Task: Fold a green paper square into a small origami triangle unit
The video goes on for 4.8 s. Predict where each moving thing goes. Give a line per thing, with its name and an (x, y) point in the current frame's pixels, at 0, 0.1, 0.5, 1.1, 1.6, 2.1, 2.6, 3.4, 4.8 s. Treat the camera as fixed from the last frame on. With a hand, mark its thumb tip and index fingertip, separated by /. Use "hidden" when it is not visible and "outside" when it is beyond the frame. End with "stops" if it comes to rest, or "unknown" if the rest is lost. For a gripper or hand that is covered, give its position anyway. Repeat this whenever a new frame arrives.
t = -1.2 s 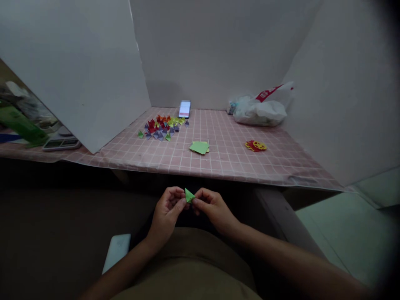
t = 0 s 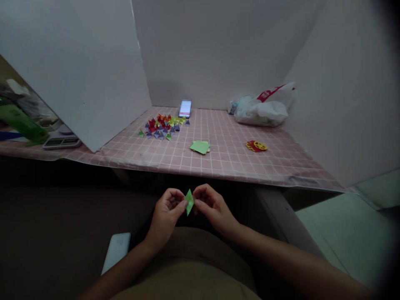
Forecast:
left hand: (189, 200)/(184, 199) (190, 202)/(185, 199) (192, 203)/(191, 213) (195, 206)/(192, 216) (196, 207)/(192, 216) (197, 204)/(194, 214) (196, 203)/(193, 213) (196, 201)/(195, 208) (189, 197)/(190, 205)
right hand: (194, 201)/(194, 199) (192, 200)/(194, 201) (192, 198)/(195, 205) (193, 197)/(197, 205) (196, 192)/(200, 203) (194, 195)/(197, 207) (195, 193)/(199, 203) (197, 192)/(200, 202) (192, 201)/(193, 205)

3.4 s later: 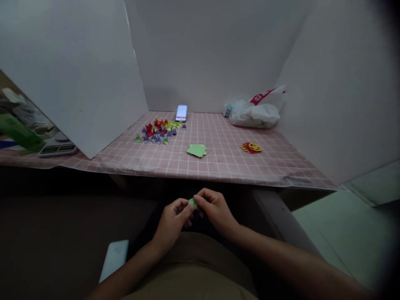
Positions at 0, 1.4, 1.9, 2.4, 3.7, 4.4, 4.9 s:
folded green origami paper: (193, 203) (186, 213) (186, 213) (185, 213) (187, 215) (190, 209) (160, 162)
left hand: (193, 205)/(192, 211) (187, 201)/(187, 209) (187, 202)/(187, 209) (187, 202)/(187, 210) (191, 206)/(191, 213) (191, 205)/(187, 216) (164, 166)/(162, 170)
right hand: (193, 195)/(197, 205) (189, 204)/(190, 208) (188, 205)/(190, 209) (189, 205)/(190, 209) (190, 203)/(194, 212) (190, 201)/(194, 210) unknown

